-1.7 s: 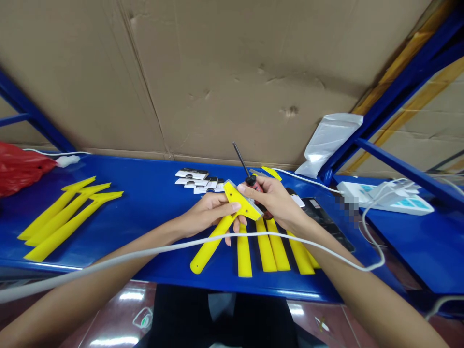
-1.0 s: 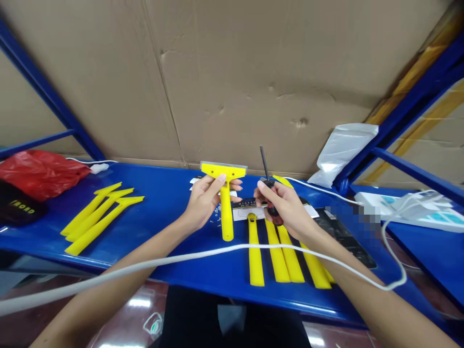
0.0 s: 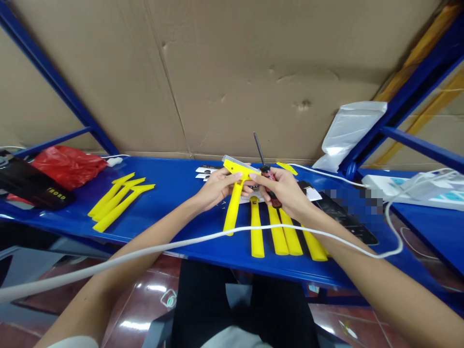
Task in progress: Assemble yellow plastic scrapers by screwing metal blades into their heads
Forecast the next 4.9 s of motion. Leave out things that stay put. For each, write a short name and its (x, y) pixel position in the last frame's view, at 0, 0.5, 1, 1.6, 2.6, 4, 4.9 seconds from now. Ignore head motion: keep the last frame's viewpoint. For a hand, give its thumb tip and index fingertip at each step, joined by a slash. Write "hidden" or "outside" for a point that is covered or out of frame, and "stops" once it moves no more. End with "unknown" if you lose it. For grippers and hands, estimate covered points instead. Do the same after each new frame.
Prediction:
yellow plastic scraper with metal blade: (237, 190) (237, 193) (236, 194) (237, 196) (236, 197) (250, 181) (246, 211)
red and black screwdriver: (266, 172) (270, 167) (270, 166) (269, 167) (268, 169) (286, 158) (264, 183)
left hand: (245, 175)/(249, 171) (245, 176)/(250, 166) (245, 176)/(250, 166) (247, 180)/(252, 168) (246, 181)/(248, 174) (227, 178)/(224, 177) (229, 187)/(227, 188)
right hand: (247, 171)/(263, 183) (252, 168)/(260, 176) (252, 172)/(261, 178) (252, 174)/(263, 182) (251, 178)/(260, 181) (261, 165)/(273, 173) (244, 194)/(256, 194)

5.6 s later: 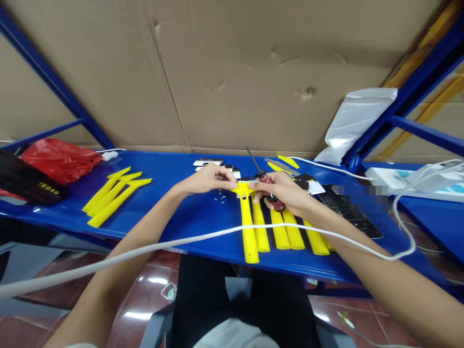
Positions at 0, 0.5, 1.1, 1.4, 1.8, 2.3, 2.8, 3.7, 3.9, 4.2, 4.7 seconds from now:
yellow plastic scraper with metal blade: (245, 207) (246, 208) (247, 189) (245, 193) (243, 197) (242, 201) (240, 208) (247, 187) (249, 184) (249, 181) (253, 170)
red and black screwdriver: (262, 178) (262, 177) (279, 163) (274, 167) (269, 170) (266, 172) (262, 175) (278, 163) (282, 162) (285, 161) (293, 159)
left hand: (238, 188)/(235, 187) (238, 188)/(234, 181) (220, 194)/(221, 192) (221, 196)/(221, 194) (223, 195)/(223, 195) (236, 173)/(232, 172) (249, 186)/(246, 186) (219, 147)/(222, 145) (223, 150)/(222, 144) (253, 185)/(260, 159) (251, 183)/(269, 162)
right hand: (242, 188)/(255, 189) (243, 187)/(255, 189) (255, 169)/(267, 172) (252, 173)/(264, 174) (249, 173)/(260, 178) (247, 175)/(262, 183) (242, 183)/(251, 187) (257, 166)/(266, 172) (261, 164)/(271, 169) (262, 160)/(272, 167) (270, 156)/(279, 166)

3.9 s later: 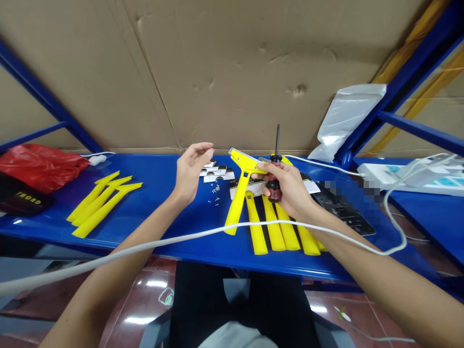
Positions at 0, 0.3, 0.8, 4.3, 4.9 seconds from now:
yellow plastic scraper with metal blade: (242, 186) (242, 182) (246, 171) (197, 161) (205, 166)
red and black screwdriver: (276, 162) (278, 162) (286, 159) (268, 173) (247, 188)
left hand: (214, 152)/(214, 146) (246, 187)/(253, 160) (245, 184)/(262, 162) (200, 160)/(204, 142) (209, 166)/(211, 150)
right hand: (253, 165)/(264, 169) (254, 161)/(266, 167) (262, 157)/(272, 166) (270, 176)/(273, 165) (250, 192)/(261, 195)

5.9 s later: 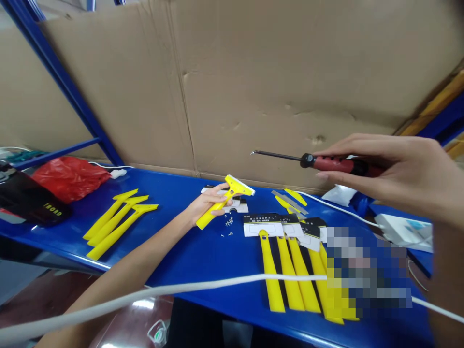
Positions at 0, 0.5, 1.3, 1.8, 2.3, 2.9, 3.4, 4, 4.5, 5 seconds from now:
yellow plastic scraper with metal blade: (223, 201) (225, 205) (229, 208) (229, 210) (228, 210) (229, 210) (230, 212) (233, 215) (236, 219) (236, 220)
red and black screwdriver: (318, 162) (316, 166) (289, 189) (289, 193) (289, 195) (289, 197) (286, 200) (268, 186) (285, 181) (289, 180)
small silver screw: (252, 153) (256, 158) (250, 192) (251, 201) (251, 204) (252, 205) hidden hidden hidden hidden
left hand: (228, 200)/(234, 184) (229, 204)/(235, 188) (235, 207)/(238, 195) (236, 207)/(241, 197) (235, 207)/(241, 197) (236, 208)/(238, 198) (239, 210)/(238, 198) (243, 207)/(239, 196) (248, 212)/(242, 201) (246, 214)/(241, 202)
right hand: (322, 172)/(318, 161) (319, 177)/(316, 166) (293, 197)/(289, 189) (292, 200)/(288, 193) (293, 202)/(288, 195) (294, 201)/(288, 197) (295, 198)/(288, 202) (262, 194)/(260, 180) (281, 182)/(276, 173) (279, 181)/(282, 174)

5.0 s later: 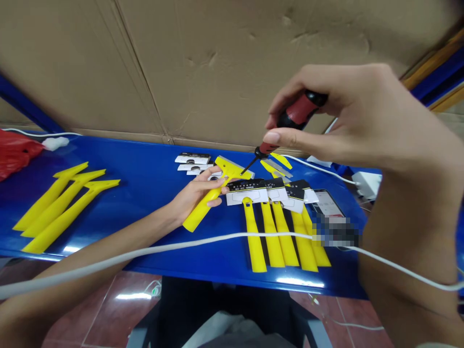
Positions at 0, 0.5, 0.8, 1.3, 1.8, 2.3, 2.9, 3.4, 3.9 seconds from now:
red and black screwdriver: (281, 132) (277, 136) (276, 133) (283, 128) (278, 128) (279, 129) (272, 127) stops
left hand: (226, 183)/(221, 169) (225, 181)/(218, 169) (223, 178)/(215, 166) (226, 179)/(217, 166) (224, 175)/(215, 164) (224, 177)/(215, 164) (222, 174)/(213, 163) (225, 178)/(216, 166) (226, 178)/(217, 165)
right hand: (267, 134)/(273, 125) (266, 142)/(269, 132) (267, 143)/(257, 127) (267, 137)/(272, 121) (263, 146)/(260, 115) (262, 147)/(260, 116) (257, 149)/(249, 92) (263, 150)/(249, 102) (260, 152)/(251, 114)

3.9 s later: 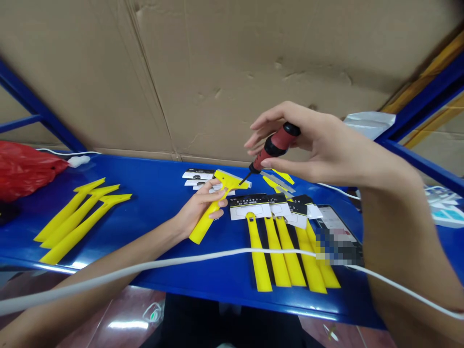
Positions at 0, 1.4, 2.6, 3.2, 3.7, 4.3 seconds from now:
yellow plastic scraper with metal blade: (217, 202) (216, 201) (214, 201) (213, 199) (213, 198) (202, 188)
red and black screwdriver: (269, 153) (269, 152) (263, 153) (263, 151) (263, 152) (302, 115)
left hand: (230, 193)/(222, 181) (228, 191)/(220, 181) (226, 191)/(220, 180) (224, 189)/(217, 179) (224, 189)/(216, 177) (210, 183)/(208, 163)
right hand: (259, 171)/(250, 140) (255, 167)/(254, 144) (249, 171)/(250, 141) (252, 174)/(246, 139) (250, 175)/(255, 152) (286, 110)/(291, 72)

